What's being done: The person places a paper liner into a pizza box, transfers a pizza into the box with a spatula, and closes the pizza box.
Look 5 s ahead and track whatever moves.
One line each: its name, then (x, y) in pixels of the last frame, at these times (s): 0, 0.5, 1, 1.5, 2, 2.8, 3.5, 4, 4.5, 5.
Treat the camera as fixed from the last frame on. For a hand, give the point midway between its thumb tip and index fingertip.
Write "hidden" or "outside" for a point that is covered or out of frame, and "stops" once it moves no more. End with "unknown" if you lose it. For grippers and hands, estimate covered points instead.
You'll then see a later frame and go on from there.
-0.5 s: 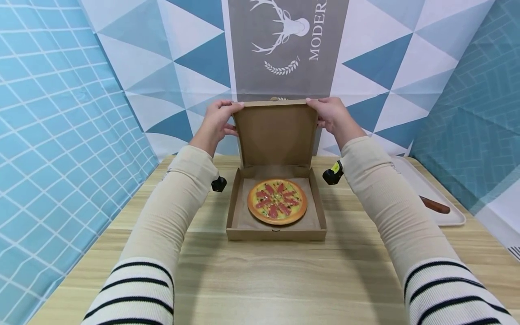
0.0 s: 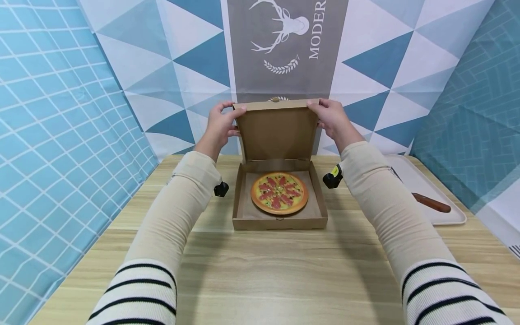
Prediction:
cardboard pizza box: (279, 165) (279, 166) (279, 168) (280, 169) (281, 169) (280, 177) (280, 191) stops
left hand: (236, 104) (237, 108) (237, 113) (237, 123) (237, 139) (238, 171) (239, 199) (240, 209) (240, 213) (246, 214)
right hand: (310, 97) (312, 103) (314, 109) (315, 119) (315, 135) (317, 164) (316, 192) (314, 205) (317, 209) (308, 210)

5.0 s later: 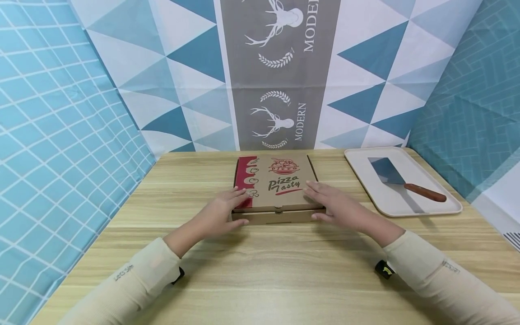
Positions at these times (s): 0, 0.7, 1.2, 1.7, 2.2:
left hand: (244, 209) (244, 216) (246, 208) (249, 197) unknown
right hand: (305, 204) (306, 211) (307, 204) (308, 194) unknown

